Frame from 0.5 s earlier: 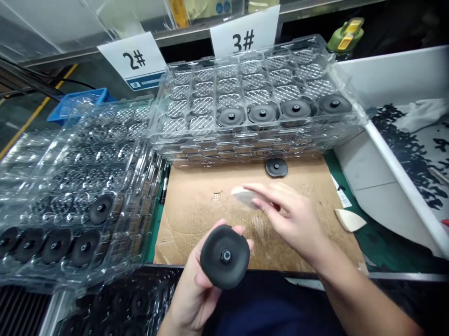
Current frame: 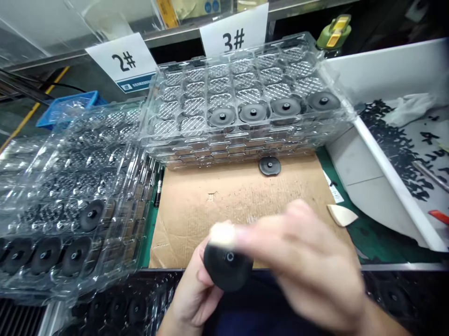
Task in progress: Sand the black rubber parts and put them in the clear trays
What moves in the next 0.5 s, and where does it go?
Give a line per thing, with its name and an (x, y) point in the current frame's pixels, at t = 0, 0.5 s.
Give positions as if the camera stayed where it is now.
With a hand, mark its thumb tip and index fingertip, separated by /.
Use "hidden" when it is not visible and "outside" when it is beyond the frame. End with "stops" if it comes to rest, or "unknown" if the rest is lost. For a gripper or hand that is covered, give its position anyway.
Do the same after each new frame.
black rubber disc part: (229, 260) (209, 249)
cream wedge-shaped sanding sponge: (224, 234) (222, 248)
left hand: (209, 262)/(225, 227) (206, 259)/(200, 222)
right hand: (258, 247)/(231, 229) (235, 266)/(214, 242)

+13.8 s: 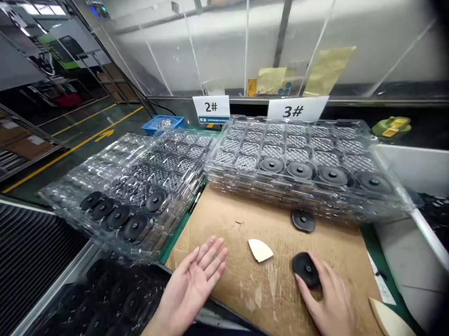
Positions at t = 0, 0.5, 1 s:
black rubber disc part: (307, 270) (308, 268) (272, 299)
left hand: (201, 250)/(213, 238) (225, 252)/(232, 236) (265, 321)/(288, 310)
right hand: (301, 277)/(310, 256) (302, 275)/(313, 254) (292, 315)/(255, 288)

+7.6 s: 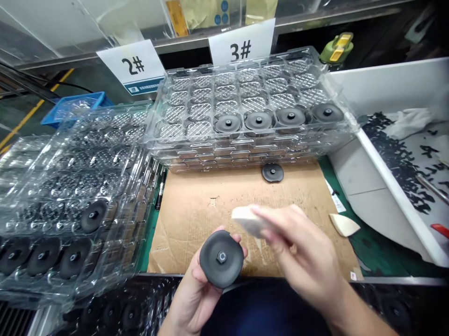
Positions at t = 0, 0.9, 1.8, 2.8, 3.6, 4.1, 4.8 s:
black rubber disc part: (222, 259) (209, 262) (223, 256) (221, 239) (227, 259) (233, 279) (233, 298)
cream wedge-shaped sanding sponge: (249, 220) (234, 256) (274, 244) (265, 224) (233, 245) (227, 237) (214, 271)
left hand: (196, 266)/(221, 235) (193, 287)/(198, 235) (212, 267)/(212, 227) (208, 242)/(217, 220) unknown
right hand: (261, 235)/(244, 214) (249, 269)/(227, 255) (275, 254)/(264, 229) (267, 226)/(257, 211) (253, 283)/(222, 265) (249, 252)/(225, 240) (257, 278)/(224, 269)

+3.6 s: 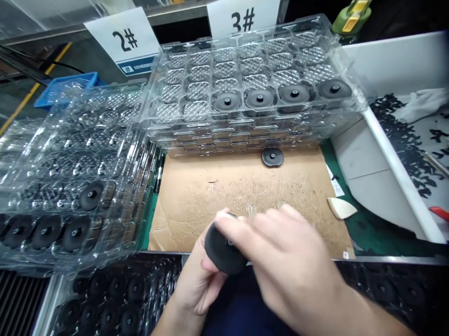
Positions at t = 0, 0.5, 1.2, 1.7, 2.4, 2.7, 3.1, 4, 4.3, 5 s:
black rubber disc part: (223, 233) (227, 250) (227, 266) (192, 246) (194, 237) (198, 242) (228, 240) (238, 256) (245, 256) (242, 262)
cream wedge-shaped sanding sponge: (228, 217) (222, 210) (208, 239) (241, 220) (245, 219) (248, 213) stops
right hand: (246, 251)/(216, 234) (243, 223)/(219, 212) (251, 245)/(217, 237) (248, 223)/(233, 215) (249, 222)/(234, 214) (256, 210)/(247, 199) (254, 236)/(246, 222) (257, 268)/(255, 256) (272, 253)/(279, 243) (255, 275)/(248, 259)

